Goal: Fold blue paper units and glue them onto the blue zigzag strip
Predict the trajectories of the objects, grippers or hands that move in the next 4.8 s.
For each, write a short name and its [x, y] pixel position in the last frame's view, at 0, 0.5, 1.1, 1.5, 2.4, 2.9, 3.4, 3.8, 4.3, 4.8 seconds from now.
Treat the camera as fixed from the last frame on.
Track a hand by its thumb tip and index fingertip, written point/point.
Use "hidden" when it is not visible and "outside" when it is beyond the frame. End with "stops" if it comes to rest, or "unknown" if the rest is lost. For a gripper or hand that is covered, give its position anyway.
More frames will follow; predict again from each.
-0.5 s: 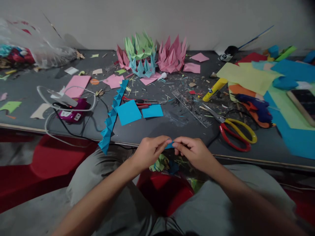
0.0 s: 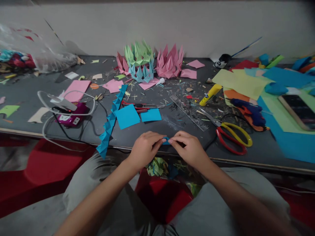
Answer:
small folded blue paper unit: [166, 141] [167, 140] [168, 142] [167, 141] [167, 142] [168, 141] [168, 142] [165, 145] [204, 118] [211, 122]
creased blue paper square: [151, 115] [151, 115] [151, 115] [151, 115] [151, 115] [151, 115] [151, 115] [151, 115] [153, 113] [164, 134]
left hand: [165, 140]/[167, 139] [163, 141]/[164, 139] [164, 142]/[167, 140] [163, 143]/[166, 142] [162, 145]/[165, 144] [164, 152]/[168, 147] [158, 153]/[167, 146] [154, 156]/[160, 152] [148, 118]/[152, 118] [161, 144]/[165, 142]
right hand: [171, 140]/[168, 144] [172, 140]/[168, 139] [172, 139]/[170, 141] [175, 144]/[168, 145] [175, 148]/[168, 148] [175, 148]/[168, 149] [179, 148]/[172, 148] [175, 155]/[168, 152] [213, 126]/[207, 125] [190, 143]/[186, 130]

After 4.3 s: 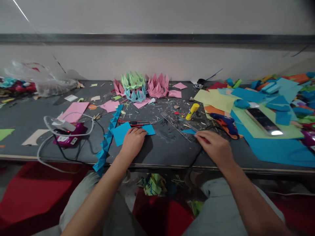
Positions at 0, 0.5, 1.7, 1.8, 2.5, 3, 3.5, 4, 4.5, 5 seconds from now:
small folded blue paper unit: [190, 132] [197, 135] stops
creased blue paper square: [147, 130] [157, 149] [163, 157] [163, 157] [163, 159] [164, 149] [161, 151] [161, 151] [162, 153] [168, 156]
left hand: [143, 135]/[147, 134] [156, 158]/[158, 155] [161, 160]/[161, 152] [161, 160]/[161, 152] [159, 161]/[161, 155] [157, 154]/[161, 151] [157, 158]/[160, 152] [156, 160]/[157, 147] [155, 158]/[159, 147] [155, 152]/[163, 154]
right hand: [197, 138]/[193, 138] [180, 155]/[175, 144] [167, 156]/[168, 158] [167, 156]/[168, 159] [167, 156]/[168, 161] [165, 149]/[170, 152] [161, 161]/[161, 162] [173, 156]/[172, 161] [176, 147]/[172, 150] [168, 149]/[171, 151]

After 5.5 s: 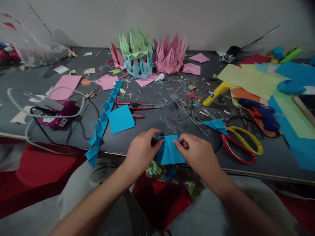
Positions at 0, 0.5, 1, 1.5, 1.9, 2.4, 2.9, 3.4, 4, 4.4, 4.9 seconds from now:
creased blue paper square: [170, 150] [168, 151] [170, 153] [170, 153] [170, 153] [170, 153] [170, 154] [170, 154] [174, 156] [172, 156] [175, 152]
left hand: [161, 141]/[160, 134] [161, 144]/[159, 144] [164, 151]/[166, 146] [163, 153]/[166, 149] [163, 153]/[166, 149] [161, 154]/[167, 149] [162, 153]/[167, 148] [162, 153]/[167, 149] [169, 154]/[169, 149] [173, 160]/[172, 144] [172, 158]/[170, 146]
right hand: [176, 139]/[183, 147] [175, 148]/[170, 147] [180, 151]/[171, 148] [179, 151]/[171, 150] [179, 151]/[170, 150] [180, 152]/[170, 151] [179, 152]/[171, 152] [179, 153]/[171, 151] [178, 152]/[172, 151] [177, 156]/[170, 151] [181, 150]/[175, 146]

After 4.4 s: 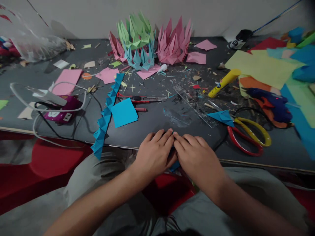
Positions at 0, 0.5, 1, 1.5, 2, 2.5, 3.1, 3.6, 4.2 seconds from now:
creased blue paper square: [175, 148] [178, 144] [171, 144] [169, 144] [174, 136] [173, 135] [171, 134] [172, 134] [173, 136]
left hand: [177, 152]/[175, 136] [175, 151]/[173, 138] [167, 159]/[166, 146] [160, 151]/[163, 142] [168, 146]/[169, 142] [166, 144]/[171, 142] [167, 149]/[170, 147] [170, 157]/[171, 146] [164, 149]/[166, 148]
right hand: [180, 148]/[173, 143] [184, 142]/[178, 138] [179, 140]/[170, 130] [175, 145]/[166, 136] [179, 148]/[173, 150] [176, 138]/[180, 145] [175, 136]/[180, 143] [173, 141]/[179, 141] [181, 141]/[183, 139]

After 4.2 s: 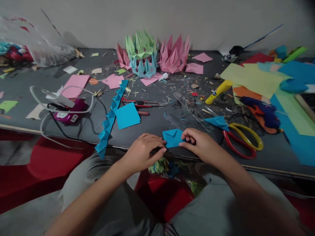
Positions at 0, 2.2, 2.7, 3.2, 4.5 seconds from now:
left hand: [165, 150]/[166, 149] [170, 140]/[168, 137] [172, 139]/[169, 137] [172, 137]/[169, 136] [168, 145]/[172, 142]

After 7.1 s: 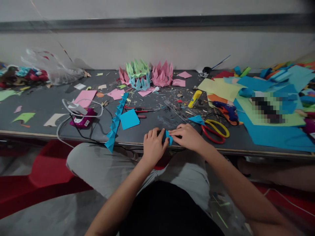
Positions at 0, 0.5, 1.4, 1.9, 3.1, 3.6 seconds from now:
left hand: [167, 138]/[164, 129] [167, 138]/[164, 129] [167, 139]/[164, 129] [170, 145]/[165, 131] [164, 141]/[167, 142] [170, 140]/[172, 141]
right hand: [172, 136]/[168, 136] [175, 133]/[171, 129] [173, 137]/[171, 135] [175, 136]/[172, 135] [171, 142]/[168, 141] [176, 139]/[173, 141]

